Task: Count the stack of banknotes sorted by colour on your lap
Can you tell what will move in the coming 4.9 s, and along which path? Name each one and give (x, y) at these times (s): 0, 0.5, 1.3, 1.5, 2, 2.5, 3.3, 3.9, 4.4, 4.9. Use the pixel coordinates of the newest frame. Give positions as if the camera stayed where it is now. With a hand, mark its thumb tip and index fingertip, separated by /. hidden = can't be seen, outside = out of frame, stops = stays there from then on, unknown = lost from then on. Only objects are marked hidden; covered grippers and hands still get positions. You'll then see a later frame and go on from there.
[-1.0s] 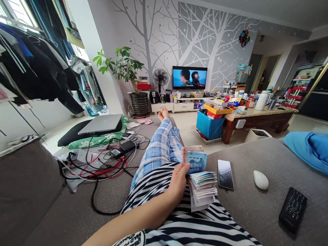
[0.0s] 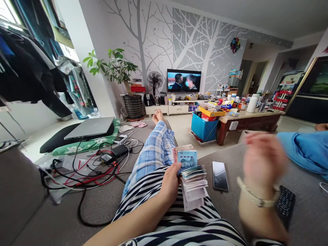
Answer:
left hand: (182, 162)/(186, 164) (187, 164)/(190, 163) (183, 164)/(187, 167) (184, 164)/(188, 167) (186, 166)/(191, 165) stops

